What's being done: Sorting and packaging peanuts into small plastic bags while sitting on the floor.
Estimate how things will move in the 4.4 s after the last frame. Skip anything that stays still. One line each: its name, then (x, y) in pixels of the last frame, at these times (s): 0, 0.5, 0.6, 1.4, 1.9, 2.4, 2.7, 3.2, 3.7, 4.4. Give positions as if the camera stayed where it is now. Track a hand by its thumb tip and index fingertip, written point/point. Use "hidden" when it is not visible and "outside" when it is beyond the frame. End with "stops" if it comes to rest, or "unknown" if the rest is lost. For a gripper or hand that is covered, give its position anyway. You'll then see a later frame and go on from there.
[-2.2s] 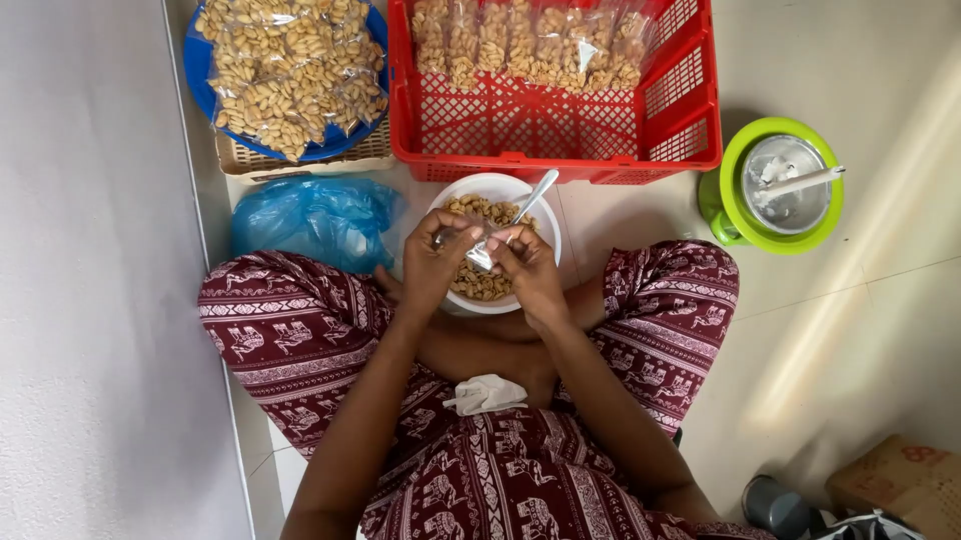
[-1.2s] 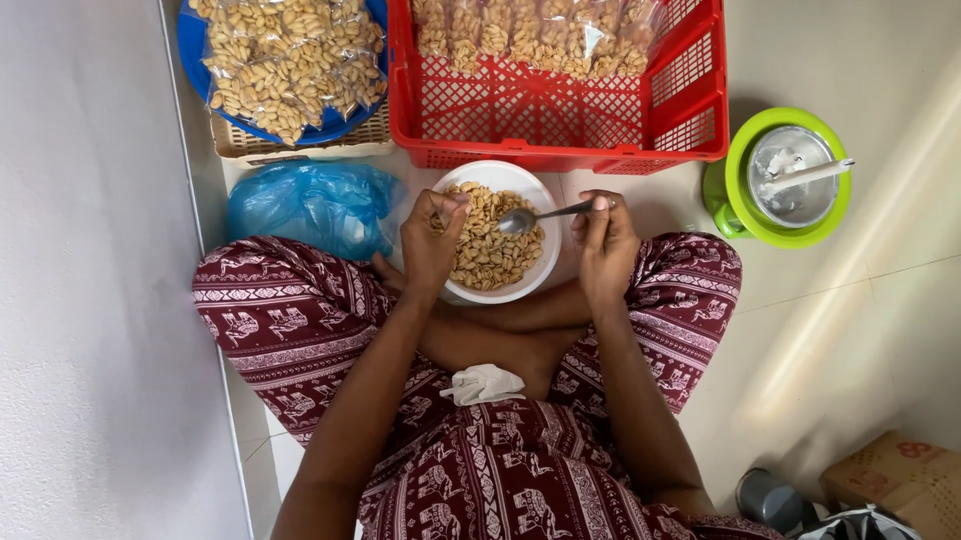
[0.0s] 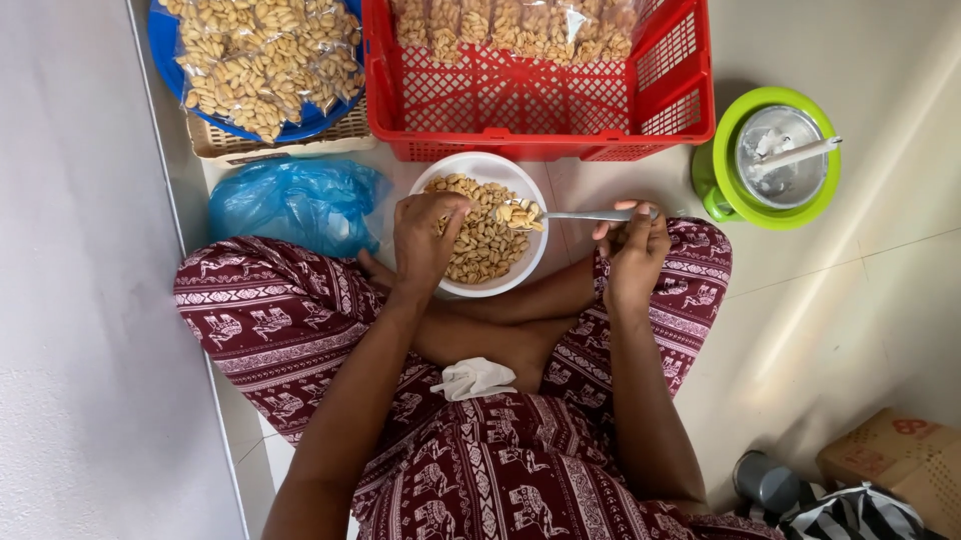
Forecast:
metal spoon: (574, 216) (546, 221) (548, 220) (548, 234) (553, 221) (553, 220) (548, 218) (536, 227) (531, 213) (528, 197)
small clear plastic bag: (453, 219) (456, 221) (457, 221) (463, 222) (479, 219) (490, 223) (488, 222) (485, 226) (484, 219) (483, 208)
left hand: (466, 206)/(468, 199) (459, 212)/(466, 204) (460, 208)/(467, 204) (467, 211)/(463, 222) (489, 229)/(486, 212) (483, 228)/(497, 170) (493, 227)/(486, 168) (493, 237)/(488, 167) (503, 231)/(494, 155) (497, 223)/(489, 179)
right hand: (650, 207)/(622, 204) (618, 215)/(594, 209) (622, 214)/(598, 208) (609, 220)/(587, 223) (611, 217)/(593, 213) (607, 213)/(589, 213) (594, 213)/(578, 213) (571, 219)/(559, 217) (560, 210)/(539, 203) (557, 189)/(541, 189)

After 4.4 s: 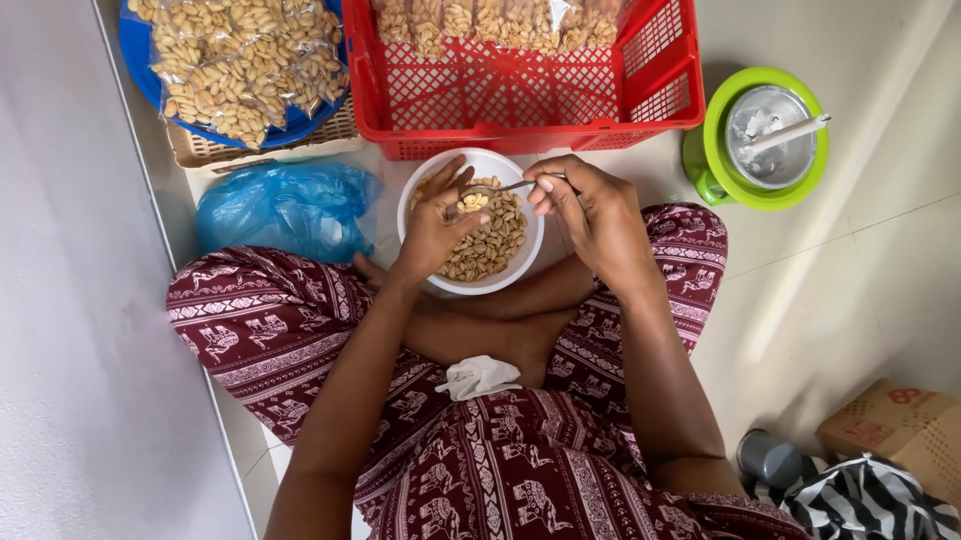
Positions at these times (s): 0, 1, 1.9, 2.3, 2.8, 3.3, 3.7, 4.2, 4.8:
metal spoon: (512, 186) (501, 195) (542, 202) (521, 215) (570, 188) (529, 178) (521, 184) (509, 175) (523, 176)
small clear plastic bag: (471, 204) (466, 215) (411, 190) (414, 189) (461, 207) (468, 210) (471, 215) (474, 223) (484, 231)
left hand: (486, 217)/(475, 174) (488, 227)/(486, 189) (438, 181)/(413, 144) (442, 180)/(411, 144) (479, 220)/(465, 164) (484, 223)/(470, 169) (494, 231)/(486, 185) (486, 237)/(483, 173) (495, 260)/(508, 224)
right hand: (542, 177)/(525, 179) (526, 196)/(513, 197) (589, 170)/(575, 182) (557, 195)/(540, 200) (645, 169)/(618, 172) (581, 148)/(561, 159) (563, 160)/(546, 169) (540, 138)/(528, 148) (546, 127)/(533, 145)

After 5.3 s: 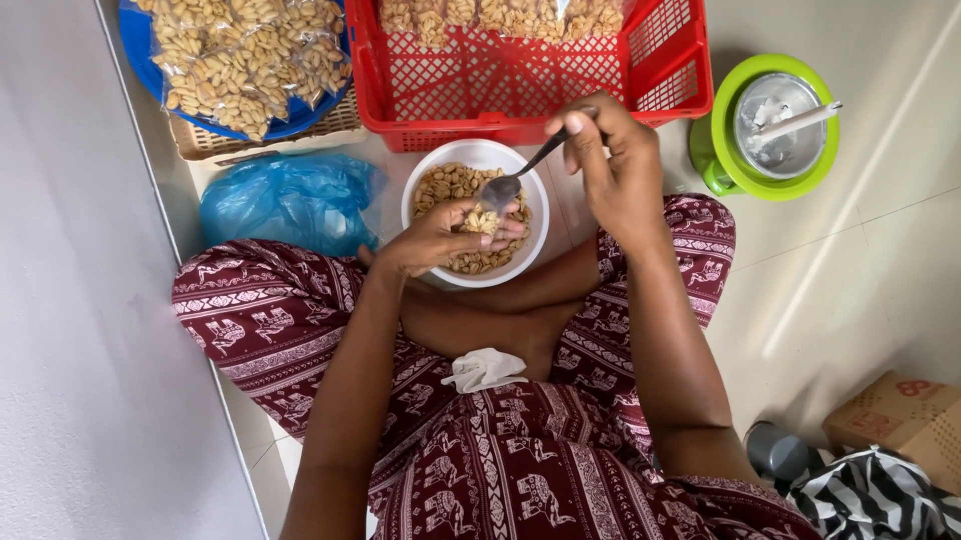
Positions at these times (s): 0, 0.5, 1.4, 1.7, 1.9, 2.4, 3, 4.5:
metal spoon: (532, 162) (598, 131) (566, 192) (604, 173) (585, 171) (540, 176) (566, 165) (544, 201)
small clear plastic bag: (482, 220) (471, 206) (468, 208) (472, 213) (476, 217) (482, 219) (461, 201) (465, 194)
left hand: (489, 243)/(509, 208) (484, 216)/(502, 193) (484, 227)/(498, 195) (486, 233)/(503, 207) (488, 237)/(505, 211) (493, 242)/(504, 217) (467, 192)/(482, 187) (471, 189)/(474, 160)
right hand: (568, 117)/(553, 133) (691, 101)/(650, 104) (631, 174)/(606, 179) (693, 158)/(661, 157) (678, 149)/(645, 150) (597, 149)/(574, 155) (639, 143)/(611, 149) (604, 181)/(584, 185)

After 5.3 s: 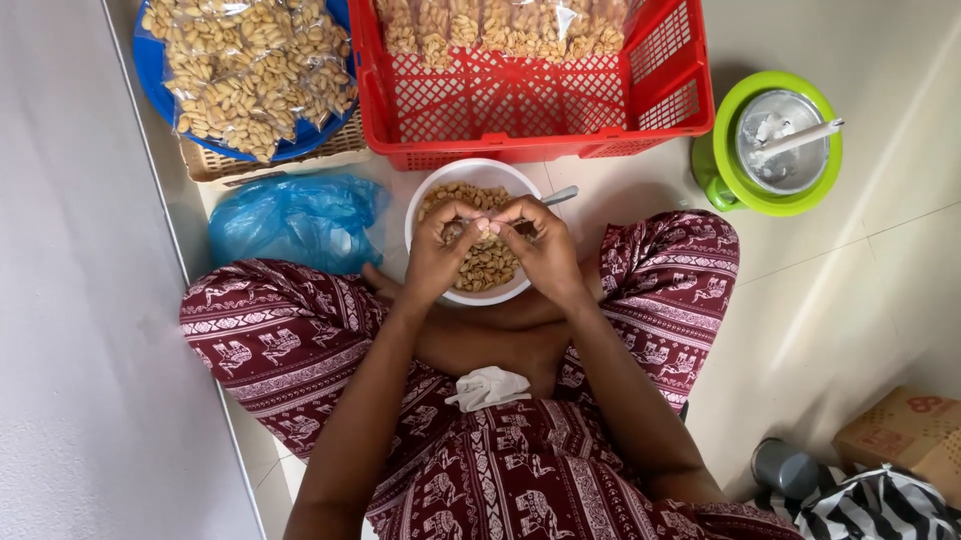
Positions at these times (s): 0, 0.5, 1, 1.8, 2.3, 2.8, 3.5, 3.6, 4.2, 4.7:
small clear plastic bag: (483, 234) (484, 222) (505, 54) (499, 36) (503, 36) hidden hidden hidden hidden hidden
small clear plastic bag: hidden hidden hidden hidden hidden hidden hidden (382, 206) (369, 201) (490, 237)
left hand: (484, 220)/(480, 217) (480, 205)/(478, 205) (400, 170)/(403, 154) (411, 168)/(416, 153) (409, 169)/(415, 158) (392, 181)/(391, 167) (392, 221)/(380, 203) (390, 212)/(380, 211) (371, 212)/(371, 191) (491, 260)/(490, 214)
right hand: (490, 226)/(492, 221) (487, 213)/(489, 208) (516, 47)/(517, 49) (491, 24)/(489, 22) (504, 34)/(508, 27) (554, 100)/(552, 74) (629, 207)/(629, 188) (629, 207)/(627, 188) (618, 212)/(611, 197) (500, 243)/(508, 212)

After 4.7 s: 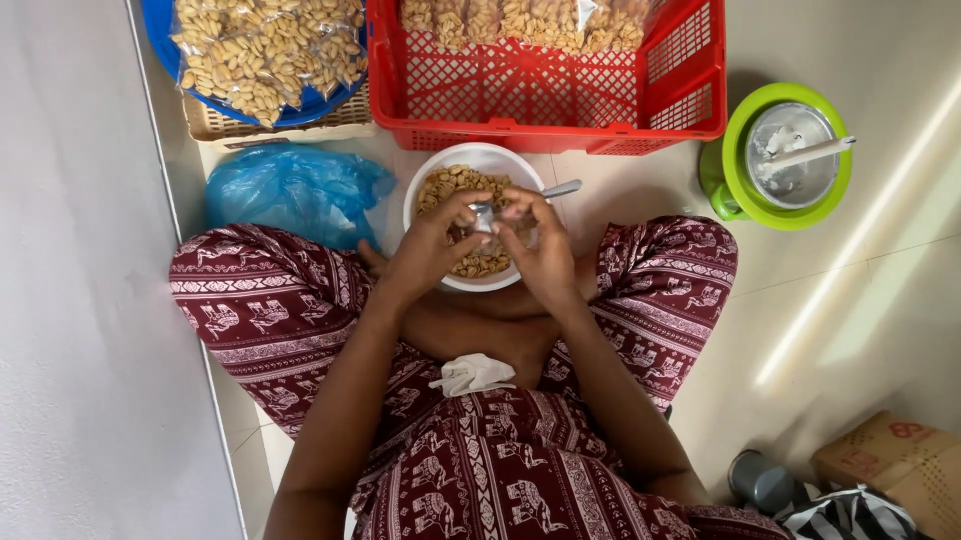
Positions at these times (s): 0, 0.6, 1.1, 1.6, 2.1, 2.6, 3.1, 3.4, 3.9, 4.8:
left hand: (483, 241)/(485, 193) (472, 205)/(481, 197) (466, 198)/(472, 193) (375, 161)/(368, 161) (370, 161)/(354, 152) (491, 210)/(498, 204) (499, 219)/(482, 218) (497, 220)/(482, 217) (494, 226)/(485, 225) (501, 239)/(508, 230)
right hand: (493, 225)/(503, 193) (493, 226)/(496, 223) (496, 222)/(498, 222) (509, 212)/(513, 209) (509, 214)/(513, 213) (510, 210)/(512, 209) (508, 216)/(520, 201) (503, 220)/(502, 209) stops

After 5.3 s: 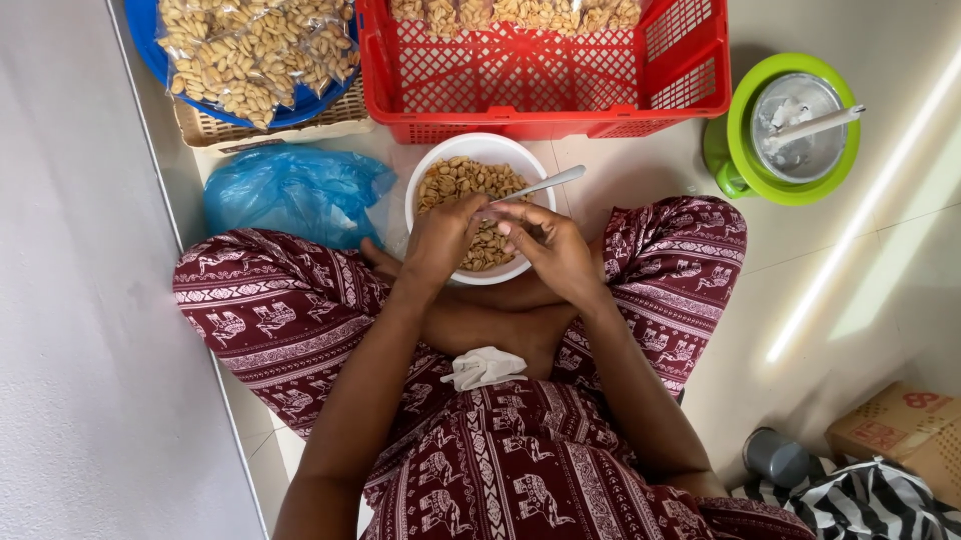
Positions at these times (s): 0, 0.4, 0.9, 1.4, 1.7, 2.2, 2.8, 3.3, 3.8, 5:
metal spoon: (524, 191) (524, 191) (524, 191) (524, 191) (524, 191) (520, 190) (522, 183) (510, 200) (575, 186) (516, 196)
small clear plastic bag: (488, 219) (490, 224) (497, 224) (488, 227) (486, 222) (477, 214) (426, 176) (421, 174) (439, 188) (480, 203)
left hand: (477, 220)/(488, 203) (491, 225)/(506, 191) (495, 227)/(506, 188) (494, 247)/(503, 211) (495, 249)/(500, 214) (489, 233)/(492, 201) (451, 181)/(438, 157) (448, 179)/(430, 155) (470, 193)/(456, 161) (500, 226)/(499, 196)
right hand: (501, 226)/(493, 205) (499, 222)/(486, 233) (514, 201)/(488, 231) (499, 221)/(496, 243) (496, 230)/(493, 241) (566, 178)/(554, 173) (565, 184)/(545, 179) (553, 190)/(530, 193) (646, 177)/(615, 178) (544, 188)/(532, 191)

